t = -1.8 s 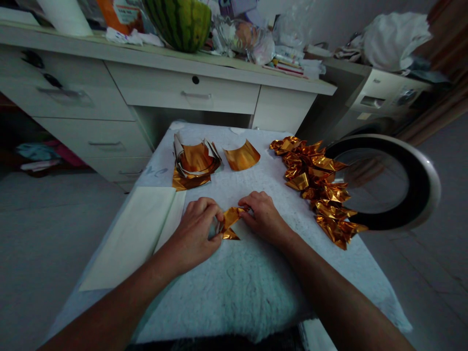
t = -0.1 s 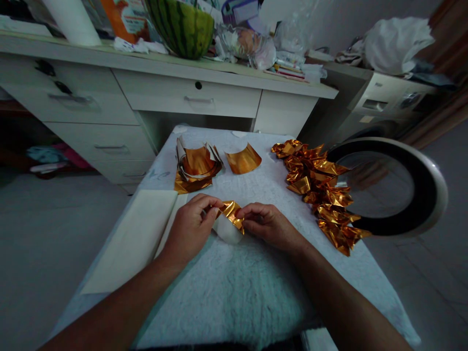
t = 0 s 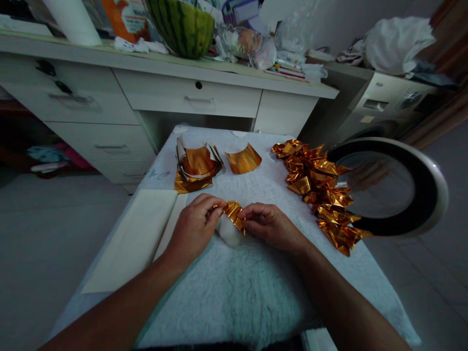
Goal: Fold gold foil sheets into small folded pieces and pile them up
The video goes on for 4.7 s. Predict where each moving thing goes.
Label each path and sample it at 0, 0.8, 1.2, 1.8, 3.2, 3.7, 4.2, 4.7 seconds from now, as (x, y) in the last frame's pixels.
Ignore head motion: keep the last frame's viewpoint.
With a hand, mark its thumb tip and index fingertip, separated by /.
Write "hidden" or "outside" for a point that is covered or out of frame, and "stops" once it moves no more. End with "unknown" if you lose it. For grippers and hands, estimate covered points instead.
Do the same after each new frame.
left hand: (220, 208)/(227, 209) (224, 217)/(237, 214) (220, 224)/(230, 227) (227, 241)/(233, 232) (230, 227)/(233, 227) stops
right hand: (242, 224)/(239, 223) (245, 239)/(241, 233) (244, 241)/(238, 235) (238, 236)/(236, 234) (245, 229)/(240, 225) (246, 228)/(240, 224) (245, 227)/(238, 224) (242, 227)/(238, 223)

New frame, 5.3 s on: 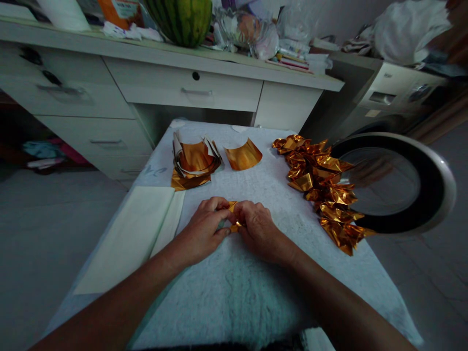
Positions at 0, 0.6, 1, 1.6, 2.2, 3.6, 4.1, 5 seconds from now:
left hand: (227, 227)/(236, 222) (226, 228)/(235, 224) (223, 230)/(236, 219) (220, 221)/(229, 217) (226, 225)/(229, 226) (224, 221)/(219, 229) (223, 221)/(217, 230) (221, 221)/(229, 220)
right hand: (244, 226)/(236, 220) (250, 233)/(239, 225) (235, 228)/(231, 225) (244, 225)/(244, 230) (248, 223)/(246, 226) (251, 216)/(254, 223) (250, 216)/(254, 222) (250, 216)/(247, 216)

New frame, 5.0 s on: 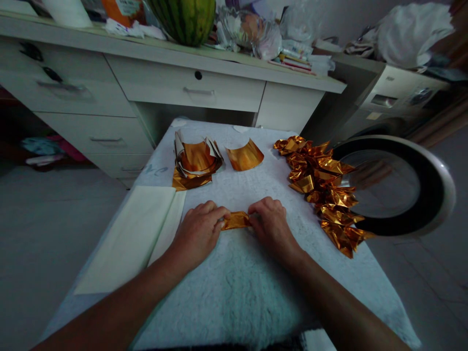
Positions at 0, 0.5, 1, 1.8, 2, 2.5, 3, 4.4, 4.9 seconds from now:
gold foil piece folded into an ingot: (236, 220) (229, 220) (231, 219) (233, 221) (234, 220) (236, 220) (236, 220) (234, 211) (233, 212)
left hand: (221, 222)/(229, 221) (217, 225)/(229, 221) (223, 225)/(231, 221) (214, 226)/(229, 221) (214, 226)/(229, 221) (214, 226)/(230, 222) (224, 229)/(229, 222) (224, 216)/(229, 209) (221, 213)/(226, 207)
right hand: (251, 217)/(247, 217) (235, 218)/(241, 221) (226, 223)/(239, 218) (244, 220)/(247, 215) (248, 220)/(250, 212) (259, 221)/(250, 207) (257, 222)/(251, 212) (248, 216)/(240, 209) (246, 213)/(241, 212)

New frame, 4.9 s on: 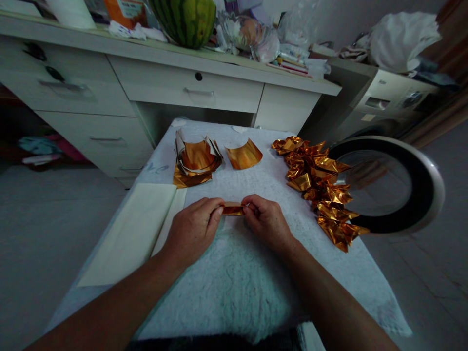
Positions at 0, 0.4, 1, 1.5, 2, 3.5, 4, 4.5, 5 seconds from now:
gold foil piece folded into an ingot: (233, 209) (231, 212) (235, 213) (239, 216) (240, 215) (241, 225) stops
left hand: (221, 209)/(226, 204) (217, 210)/(224, 206) (217, 215)/(226, 216) (222, 206)/(227, 214) (225, 215)/(225, 213) (230, 228)/(227, 224) (232, 221)/(225, 220) stops
right hand: (245, 209)/(240, 209) (243, 212)/(239, 213) (248, 220)/(239, 214) (254, 216)/(251, 210) (259, 219)/(255, 213) (260, 230)/(257, 224) (257, 226)/(257, 219) (260, 224)/(258, 219) (255, 221)/(256, 214)

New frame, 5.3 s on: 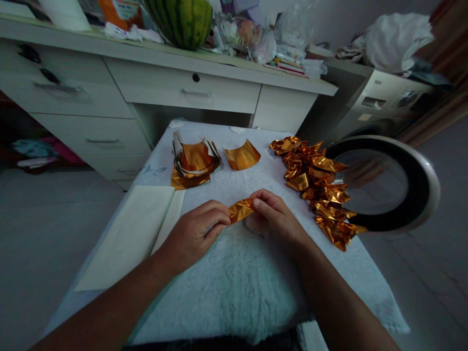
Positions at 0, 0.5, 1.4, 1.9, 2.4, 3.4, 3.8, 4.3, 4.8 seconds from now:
gold foil piece folded into an ingot: (241, 210) (233, 213) (228, 213) (227, 214) (230, 214) (305, 177) (336, 179) (328, 165) (325, 164)
left hand: (226, 223)/(230, 228) (229, 222)/(226, 209) (220, 206)/(222, 212) (219, 205)/(222, 209) (222, 208)/(225, 211) (226, 209)/(227, 201) (227, 211)/(228, 204) (229, 212)/(229, 206) (229, 214)/(231, 209)
right hand: (252, 201)/(251, 205) (247, 207)/(248, 209) (240, 215)/(238, 212) (239, 214)/(236, 211) (242, 211)/(238, 210) (324, 184)/(322, 180) (356, 182)/(351, 178) (352, 176)/(347, 170) (260, 165)/(262, 160)

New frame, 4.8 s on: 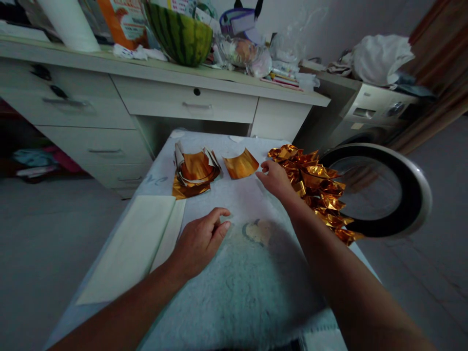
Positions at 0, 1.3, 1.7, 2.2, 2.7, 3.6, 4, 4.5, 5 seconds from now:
gold foil sheet with white back: (241, 165) (252, 193) (246, 189) (243, 221) (235, 231) (233, 241) (230, 226) stops
left hand: (229, 223)/(230, 218) (225, 217)/(221, 203) (230, 224)/(220, 195) (222, 210)/(223, 201) (224, 222)/(223, 204) (218, 228)/(225, 213) (215, 215)/(224, 214) (218, 223)/(220, 209) (215, 221)/(218, 206)
right hand: (258, 173)/(260, 168) (279, 179)/(279, 179) (270, 187)/(272, 183) (270, 225)/(265, 224) (260, 251)/(239, 240) (251, 265)/(234, 249) (243, 225)/(240, 234) (240, 215)/(239, 215) (240, 215)/(241, 207)

